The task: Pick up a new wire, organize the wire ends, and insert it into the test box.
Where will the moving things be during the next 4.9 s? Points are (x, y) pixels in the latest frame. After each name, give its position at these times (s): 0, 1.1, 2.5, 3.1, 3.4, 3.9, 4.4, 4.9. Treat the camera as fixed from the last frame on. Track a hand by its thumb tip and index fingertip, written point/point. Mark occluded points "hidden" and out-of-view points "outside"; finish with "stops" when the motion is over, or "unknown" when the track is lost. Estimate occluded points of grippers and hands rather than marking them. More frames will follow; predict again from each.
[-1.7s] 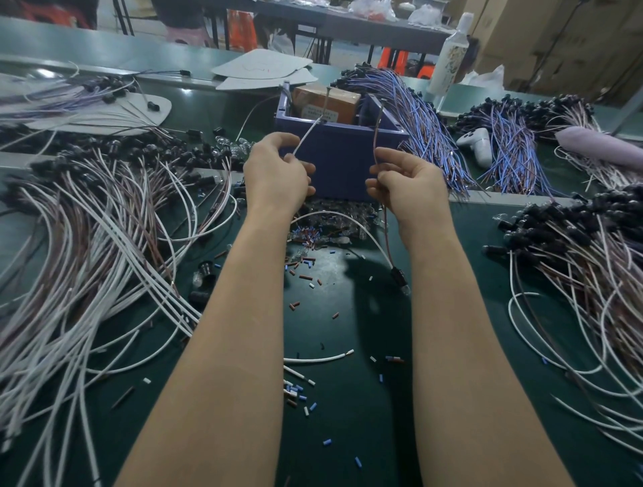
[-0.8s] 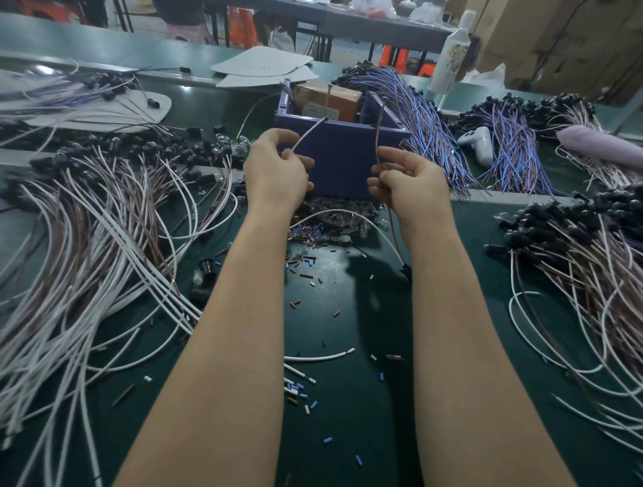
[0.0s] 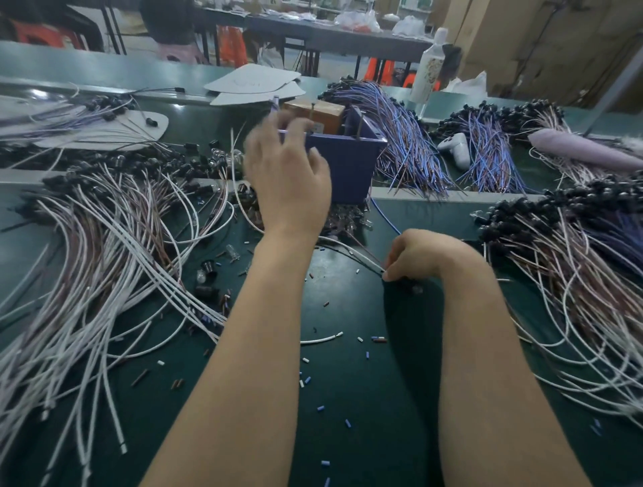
white and brown wire pair with black socket: (347, 250) (313, 193) (326, 192) (328, 187) (318, 190) (326, 192) (311, 189) (305, 190)
left hand: (308, 147)/(305, 120) (312, 196)/(312, 189) (319, 197)/(324, 207) (315, 206)/(327, 191) (304, 206)/(319, 195) (318, 204)/(318, 206) (300, 207)/(312, 185) (308, 201)/(308, 186)
right hand: (383, 280)/(386, 276) (358, 209)/(356, 206) (321, 192)/(321, 195) (320, 197)/(319, 182) (311, 197)/(315, 186) (322, 194)/(325, 188) (308, 201)/(310, 186) (327, 207)/(315, 189)

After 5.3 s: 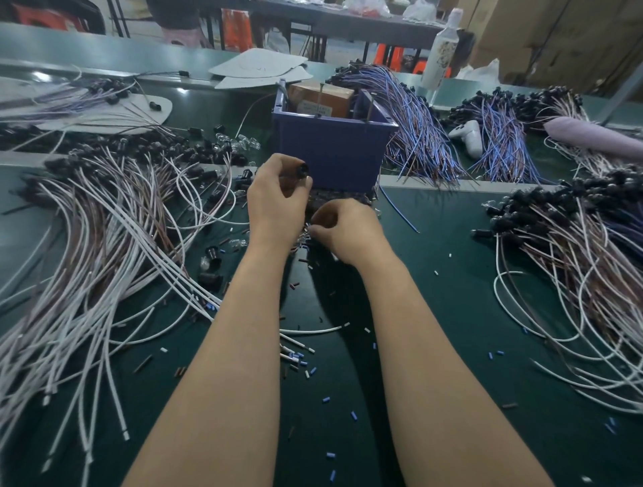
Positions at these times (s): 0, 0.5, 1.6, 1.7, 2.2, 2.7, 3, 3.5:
white and brown wire pair with black socket: (301, 171) (306, 177) (338, 185) (339, 187) (337, 188) (354, 182) (304, 172) (329, 198)
left hand: (307, 178)/(305, 167) (308, 188)/(310, 175) (337, 187)/(335, 184) (336, 191)/(337, 186) (328, 191)/(335, 186) (342, 163)/(331, 187) (306, 150)/(327, 157) (335, 134)/(348, 165)
right hand: (308, 225)/(311, 221) (328, 180)/(322, 171) (345, 183)/(340, 174) (347, 183)/(346, 178) (342, 185)/(341, 185) (369, 172)/(364, 182) (337, 193)/(340, 204) (358, 146)/(329, 170)

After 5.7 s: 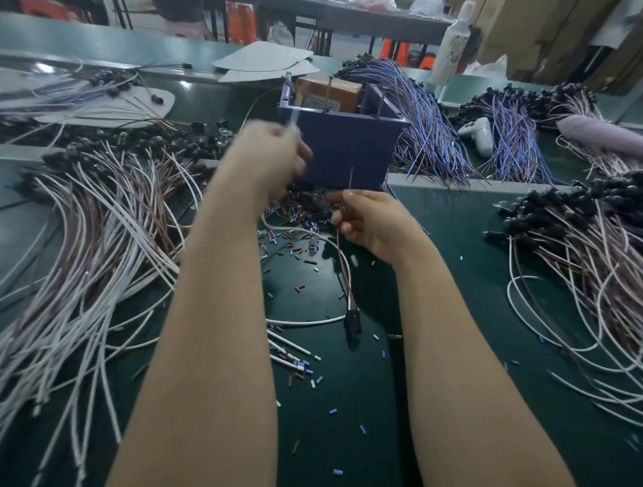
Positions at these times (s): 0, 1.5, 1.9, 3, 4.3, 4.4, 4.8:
white and brown wire pair with black socket: (340, 256) (378, 218) (379, 218) (381, 222) (373, 216) stops
small clear bulb: hidden (398, 280) (400, 280) (399, 281) (390, 272) (382, 270) (386, 267)
left hand: (289, 122)/(305, 151) (316, 130)/(337, 146) (322, 131)/(342, 147) (338, 134)/(353, 155) (337, 149)/(349, 171) (346, 155)/(353, 179) (352, 159)/(358, 182)
right hand: (344, 194)/(326, 200) (379, 150)/(369, 143) (380, 151)/(369, 144) (379, 152)/(368, 146) (374, 138)/(367, 151) (372, 138)/(367, 144) (372, 144)/(371, 146)

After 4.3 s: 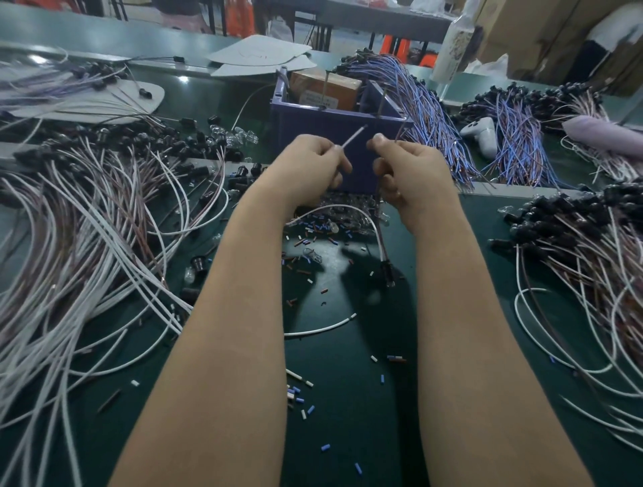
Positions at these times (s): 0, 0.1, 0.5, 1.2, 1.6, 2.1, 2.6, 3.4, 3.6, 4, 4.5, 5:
white and brown wire pair with black socket: (373, 223) (369, 222) (371, 222) (364, 220) (366, 223) (369, 224) (371, 225) (331, 197) (320, 178) (342, 155) (334, 162) (310, 112)
small clear bulb: (391, 284) (382, 282) (387, 279) hidden hidden (401, 277) (402, 277) hidden hidden hidden hidden hidden
left hand: (335, 149)/(348, 174) (345, 156)/(352, 182) (351, 161)/(358, 187) (305, 122)/(327, 143) (308, 126)/(329, 146) (312, 130)/(334, 149) (288, 117)/(265, 106) (324, 173)/(322, 182) (301, 154)/(301, 163) (346, 159)/(343, 167) (338, 166)/(325, 179) (315, 124)/(319, 115)
right hand: (375, 137)/(368, 152) (373, 137)/(367, 144) (373, 144)/(372, 146) (373, 151)/(371, 155) (356, 160)/(352, 164) (364, 159)/(360, 163) (363, 175)/(362, 180) (343, 194)/(342, 196) (346, 168)/(345, 181) (341, 140)/(349, 158) (339, 152)/(338, 168) (328, 212)/(335, 212)

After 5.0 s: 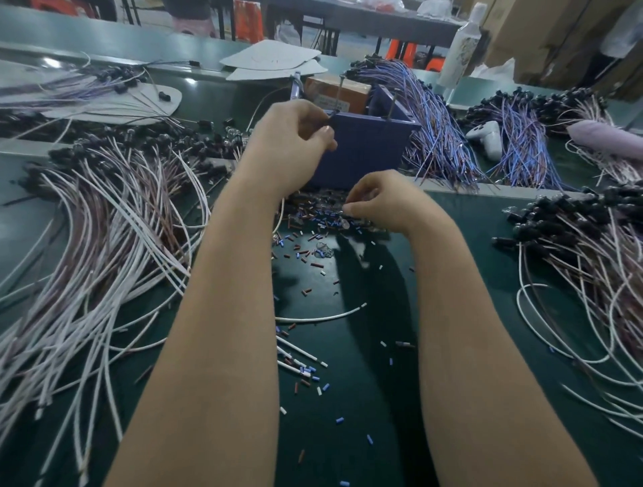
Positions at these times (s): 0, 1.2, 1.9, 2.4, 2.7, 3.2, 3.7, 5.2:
white and brown wire pair with black socket: (327, 115) (328, 139) (344, 144) (361, 128) (354, 137) (382, 116) (306, 186) (348, 209)
small clear bulb: (345, 211) (341, 133) (352, 139) hidden hidden hidden hidden hidden
left hand: (331, 126)/(334, 118) (330, 151)/(338, 138) (337, 153)/(353, 141) (355, 136)/(357, 130) (349, 140)/(350, 137) (377, 97)/(366, 166) (308, 118)/(323, 129) (329, 145)/(338, 173)
right hand: (340, 209)/(346, 209) (348, 133)/(348, 125) (356, 130)/(355, 133) (369, 121)/(370, 122) (364, 130)/(366, 132) (409, 109)/(414, 116) (324, 190)/(322, 201) (343, 179)/(335, 175)

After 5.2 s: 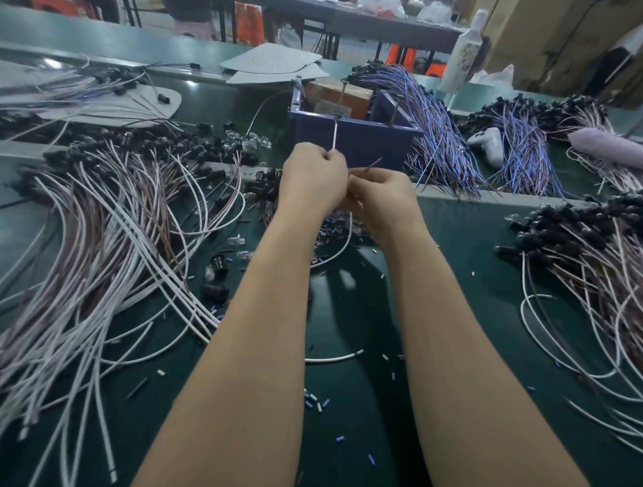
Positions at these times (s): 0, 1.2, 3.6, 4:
white and brown wire pair with black socket: (349, 216) (360, 214) (150, 107) (148, 93)
left hand: (331, 152)/(339, 180) (327, 153)/(343, 156) unknown
right hand: (344, 185)/(336, 181) (394, 159)/(396, 140) (166, 132)/(175, 137) (160, 103)/(158, 94)

